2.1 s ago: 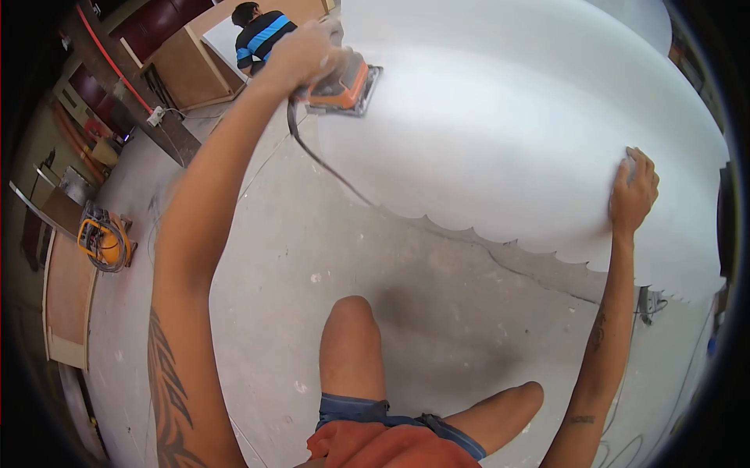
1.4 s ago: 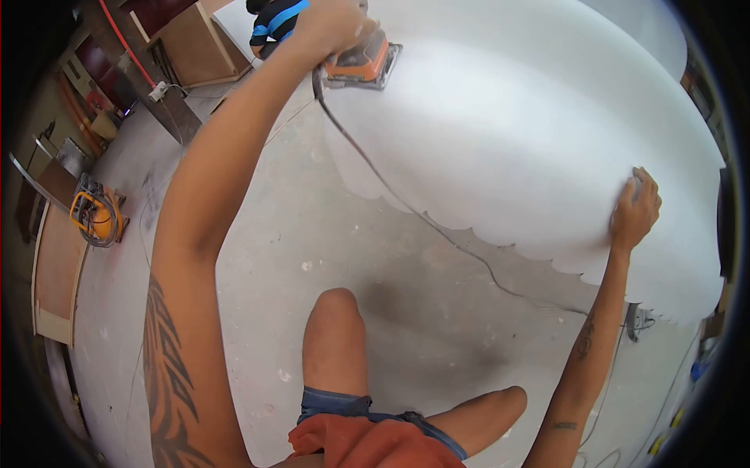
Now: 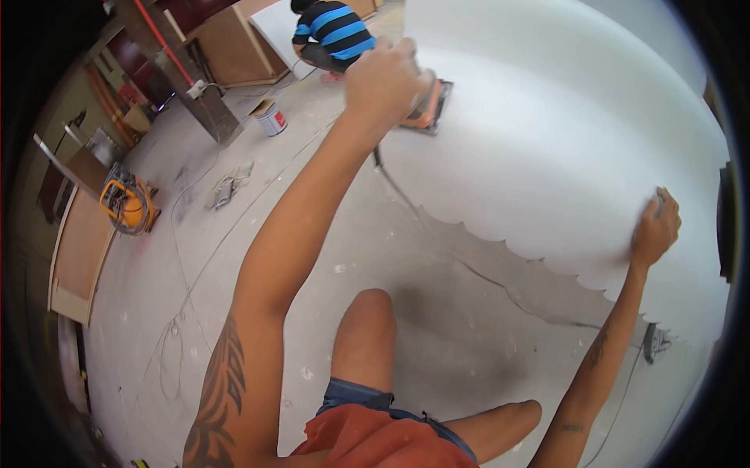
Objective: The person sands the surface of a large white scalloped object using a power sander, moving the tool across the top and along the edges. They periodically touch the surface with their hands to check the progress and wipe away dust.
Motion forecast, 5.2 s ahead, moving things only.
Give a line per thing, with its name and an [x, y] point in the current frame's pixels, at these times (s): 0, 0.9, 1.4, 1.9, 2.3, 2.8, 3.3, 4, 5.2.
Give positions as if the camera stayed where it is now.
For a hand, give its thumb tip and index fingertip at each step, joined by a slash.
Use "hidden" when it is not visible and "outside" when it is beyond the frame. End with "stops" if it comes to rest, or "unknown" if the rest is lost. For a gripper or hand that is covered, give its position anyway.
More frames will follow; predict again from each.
orange and grey corded power sander: [418, 101] [427, 123] [439, 74] [435, 133] [449, 74] [446, 139] [452, 76] [468, 137] [501, 123]
left hand: [417, 66]/[401, 55] [422, 107]/[407, 87] [444, 40]/[428, 26] [427, 123]/[414, 107] [454, 38]/[437, 30] [444, 127]/[429, 110] [452, 37]/[438, 28] [464, 125]/[451, 106] [501, 91]/[491, 73]

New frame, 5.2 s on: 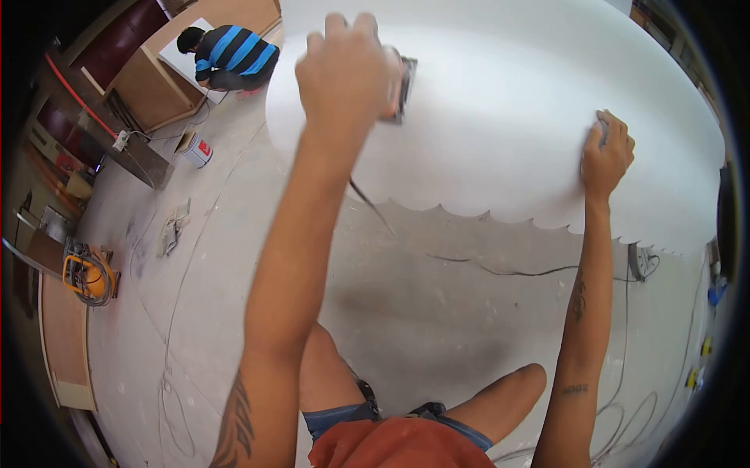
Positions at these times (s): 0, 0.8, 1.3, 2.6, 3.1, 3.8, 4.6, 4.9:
orange and grey corded power sander: [389, 87] [396, 129] [396, 51] [439, 72] [427, 90] [438, 98] [436, 71] [440, 65]
left hand: [381, 53]/[365, 38] [400, 132]/[384, 113] [389, 3]/outside [441, 30]/[425, 18] [418, 61]/[410, 46] [437, 59]/[425, 43] outside [457, 11]/[457, 9]
right hand: [600, 128]/[601, 114] [598, 128]/[600, 114] [598, 130]/[600, 115] [597, 131]/[600, 115] [598, 131]/[600, 116] [599, 132]/[600, 117] [437, 74]/[452, 23] [406, 85]/[450, 9]

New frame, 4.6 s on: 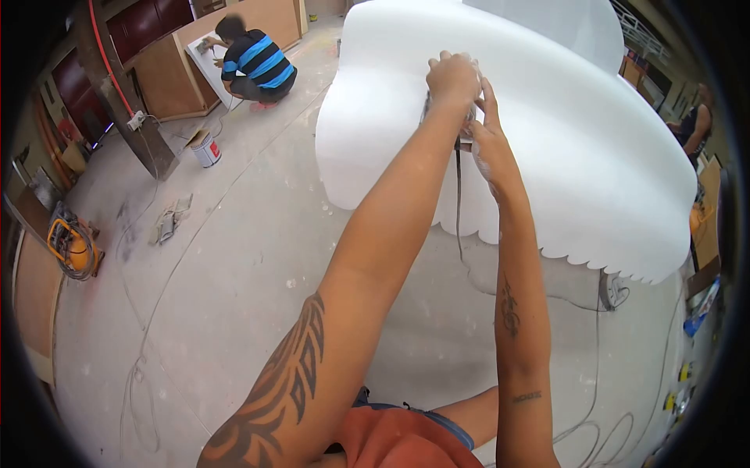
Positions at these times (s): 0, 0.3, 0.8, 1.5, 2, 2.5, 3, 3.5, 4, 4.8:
orange and grey corded power sander: [459, 117] [463, 113] [481, 123] [442, 115] [408, 97] [355, 90] [344, 83] [342, 81] [337, 90] [349, 109]
left hand: [476, 65]/[468, 66] [479, 77]/[478, 74] [414, 130]/[409, 106] [385, 116]/[384, 91] [359, 100]/[356, 83] [324, 117]/[322, 116] [320, 139]/[321, 139] [335, 170]/[326, 160] [334, 169]/[327, 163] [316, 140]/[304, 128]
right hand: [465, 119]/[476, 87] [444, 123]/[476, 77] [487, 115]/[497, 80] [439, 91]/[446, 70] [401, 74]/[408, 57] [339, 68]/[351, 48] [324, 62]/[338, 53] [321, 62]/[331, 54] [322, 69]/[332, 51] [337, 84]/[343, 65]

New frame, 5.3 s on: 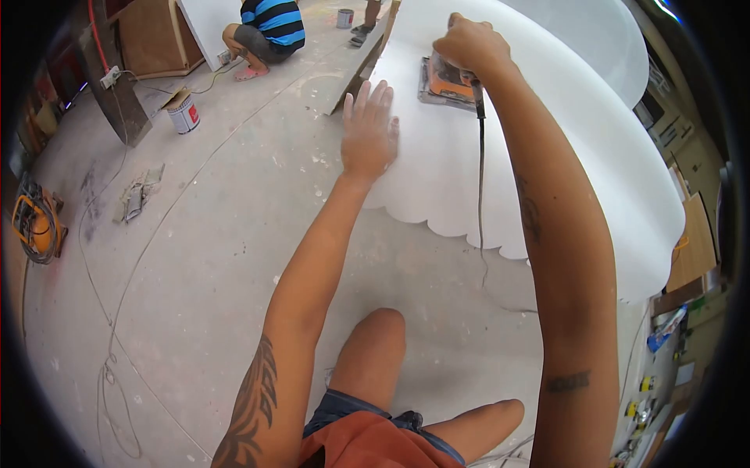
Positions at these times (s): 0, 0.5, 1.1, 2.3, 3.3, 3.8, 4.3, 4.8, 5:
orange and grey corded power sander: [449, 78] [445, 75] [409, 63] [462, 85] [485, 134] [509, 136] [531, 123] [539, 168] [540, 142]
left hand: [393, 119]/[388, 89] [383, 113]/[370, 85] [359, 102]/[361, 100] [386, 70]/[371, 68] [424, 108]/[435, 87] [415, 112]/[426, 88] [444, 137]/[454, 109] [472, 102]/[463, 73] [467, 102]/[464, 81]
right hand: [448, 46]/[454, 33] [442, 43]/[448, 32] [400, 32]/[405, 31] [465, 50]/[466, 42] [499, 116]/[497, 97] [521, 115]/[525, 101] [541, 87]/[544, 82] [549, 160]/[555, 147] [552, 113]/[554, 104]

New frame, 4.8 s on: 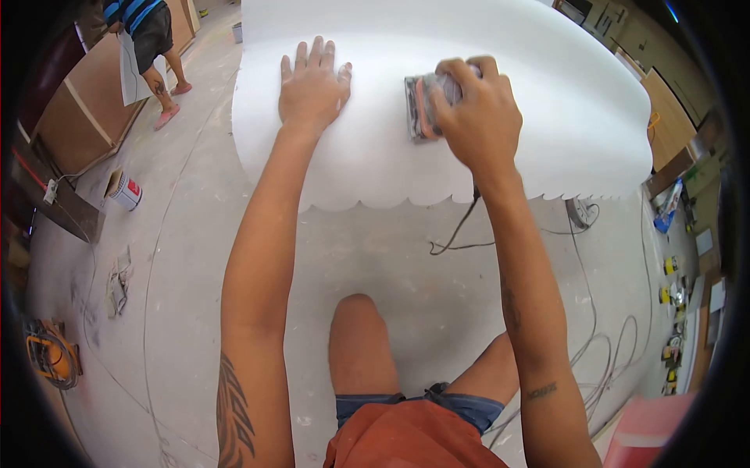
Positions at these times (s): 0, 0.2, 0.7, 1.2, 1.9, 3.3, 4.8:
orange and grey corded power sander: [435, 104] [432, 74] [421, 93] [394, 100] [376, 87] [407, 110] [451, 62]
left hand: [344, 66]/[325, 42] [336, 69]/[328, 50] [323, 144]/[330, 111] [290, 74]/[284, 51] [290, 65]/[276, 47] [328, 125]/[331, 93] [399, 73]/[394, 49]
right hand: [442, 90]/[445, 72] [430, 37]/[433, 26] [426, 65]/[428, 45] [398, 77]/[397, 57] [379, 58]/[375, 43] [407, 95]/[408, 75] [453, 19]/[452, 14]

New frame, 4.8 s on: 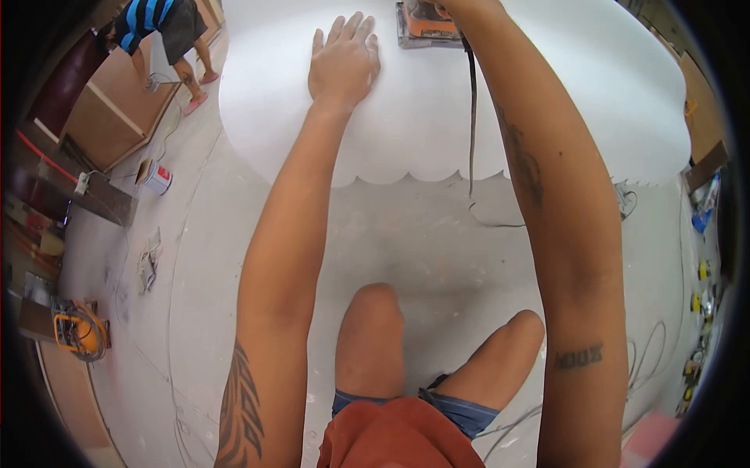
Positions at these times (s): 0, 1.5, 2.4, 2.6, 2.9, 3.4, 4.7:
orange and grey corded power sander: [429, 21] [353, 89] [341, 98] [351, 86] [343, 140] [326, 109] [293, 95]
left hand: [373, 40]/[367, 17] [230, 78]/[232, 68] [237, 100]/[234, 81] [236, 100]/[235, 81] [231, 100]/[235, 80] [220, 100]/[223, 77] [215, 102]/[222, 87]
right hand: outside [321, 40]/[344, 18] [334, 63]/[354, 42] [320, 40]/[339, 19] [348, 140]/[356, 125] [324, 82]/[339, 63] [263, 49]/[283, 27]

